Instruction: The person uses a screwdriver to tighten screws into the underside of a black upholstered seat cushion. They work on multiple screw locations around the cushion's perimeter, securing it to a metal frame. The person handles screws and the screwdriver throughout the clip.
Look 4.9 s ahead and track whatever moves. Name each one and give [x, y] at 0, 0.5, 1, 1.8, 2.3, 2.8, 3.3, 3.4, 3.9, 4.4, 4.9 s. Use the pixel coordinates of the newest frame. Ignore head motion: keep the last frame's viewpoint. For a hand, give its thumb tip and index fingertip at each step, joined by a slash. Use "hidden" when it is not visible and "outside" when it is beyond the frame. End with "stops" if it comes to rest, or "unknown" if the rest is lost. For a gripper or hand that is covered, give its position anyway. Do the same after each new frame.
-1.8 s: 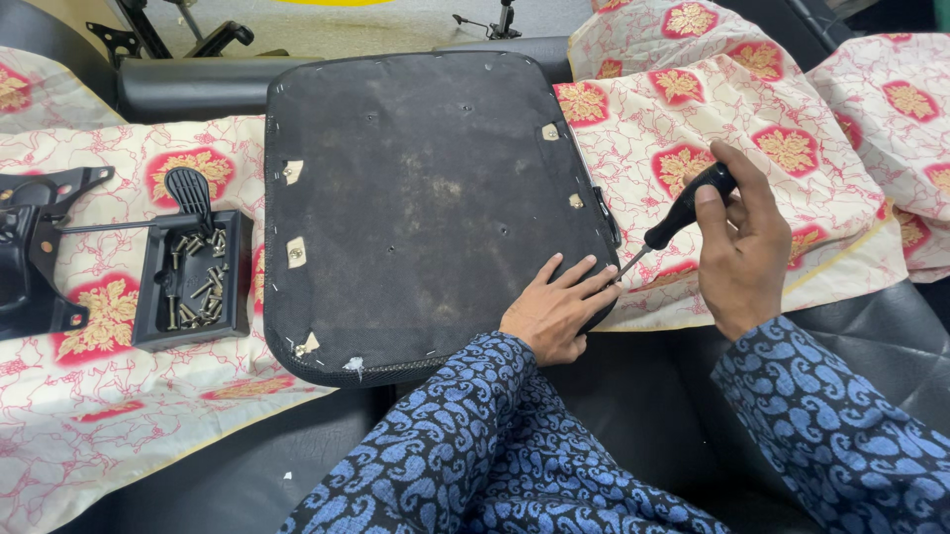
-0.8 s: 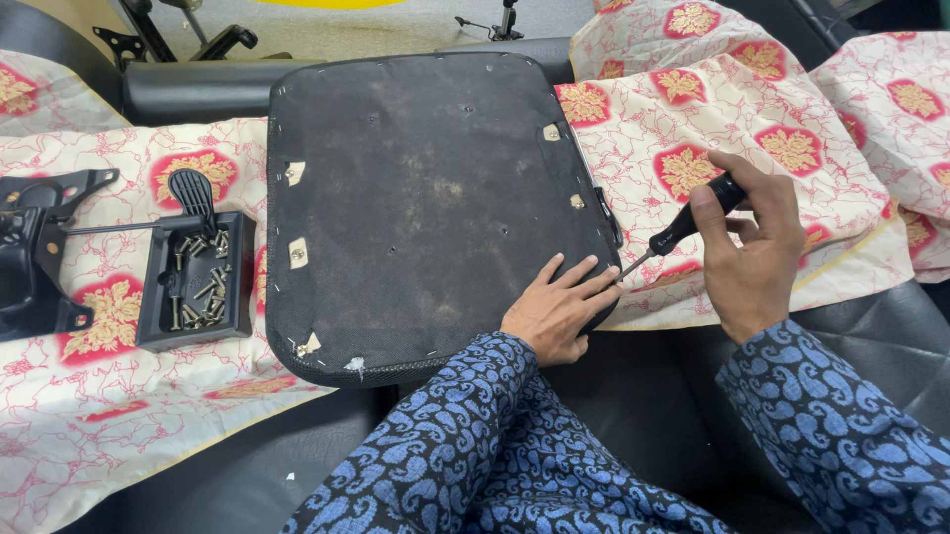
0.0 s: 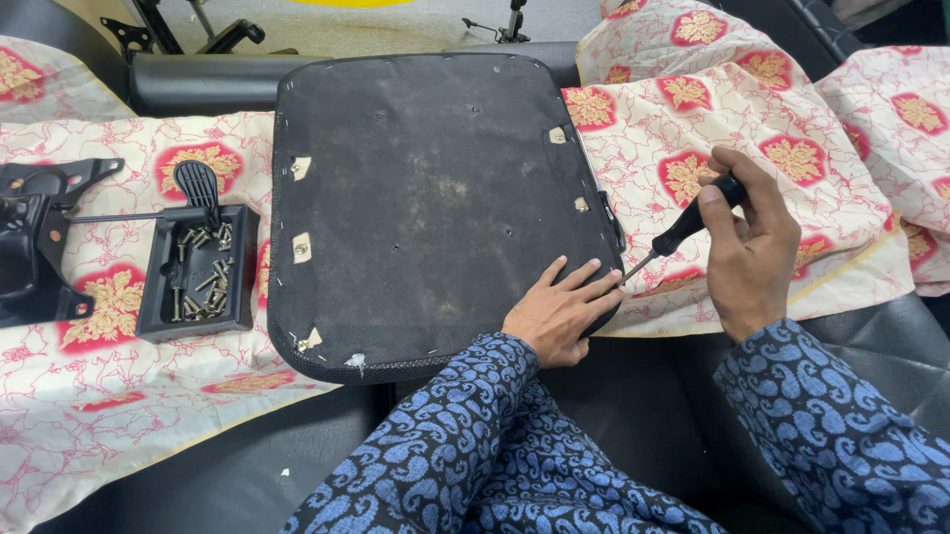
left hand: [580, 342]/[624, 288] [581, 341]/[623, 288] [581, 343]/[622, 290] [582, 345]/[622, 292] [581, 343]/[622, 293] [581, 341]/[623, 292] [580, 342]/[623, 291] [580, 343]/[623, 290] [615, 344]/[624, 290] [618, 291]/[608, 285] [618, 288]/[608, 284]
right hand: [704, 183]/[719, 145] [696, 191]/[713, 165] [692, 195]/[713, 166] [708, 188]/[717, 152] [693, 196]/[712, 167] [702, 199]/[719, 154] [703, 194]/[712, 141] [697, 195]/[712, 142] [677, 190]/[693, 159] [696, 208]/[716, 167] [721, 204]/[736, 162]

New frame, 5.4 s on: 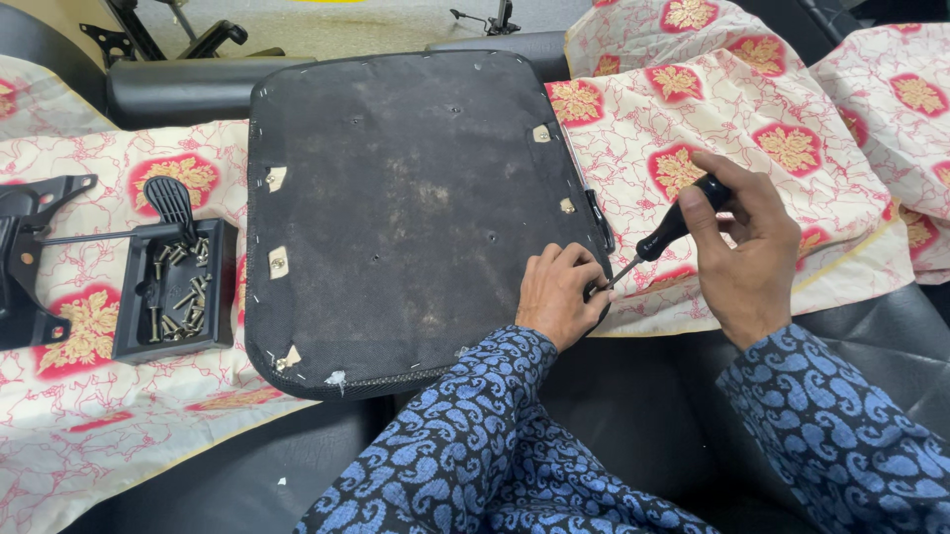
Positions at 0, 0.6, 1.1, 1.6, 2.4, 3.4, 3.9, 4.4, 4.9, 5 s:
black-handled screwdriver: [667, 231] [674, 238] [669, 236] [667, 237] [679, 234] [668, 244] [661, 243] [666, 241] [687, 239] [694, 235]
left hand: [610, 295]/[599, 290] [609, 295]/[600, 290] [610, 295]/[600, 289] [608, 295]/[602, 287] [607, 298]/[602, 288] [607, 298]/[600, 288] [605, 297]/[600, 287] [604, 299]/[600, 289] [589, 288]/[583, 283] [586, 287]/[579, 283]
right hand: [684, 193]/[697, 158] [709, 196]/[717, 159] [688, 198]/[708, 165] [676, 203]/[700, 165] [727, 209]/[750, 154] [689, 212]/[710, 175] [675, 223]/[702, 167] [674, 208]/[695, 167] [712, 186]/[729, 174] [729, 179]/[748, 164]

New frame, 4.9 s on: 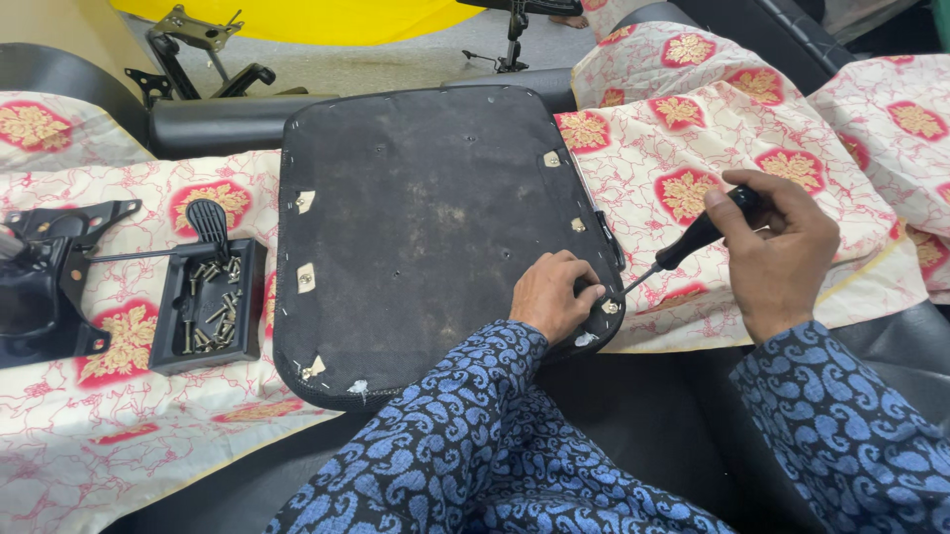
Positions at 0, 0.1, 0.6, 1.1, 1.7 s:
black-handled screwdriver: [689, 242] [695, 238] [658, 204] [625, 216] [618, 197]
left hand: [600, 293]/[594, 288] [597, 292]/[590, 288] [505, 273]/[482, 240] [499, 274]/[478, 240] [432, 225]/[415, 205]
right hand: [711, 194]/[727, 183] [726, 187]/[744, 174] [680, 207]/[701, 214] [638, 236]/[652, 234] [638, 160]/[643, 155]

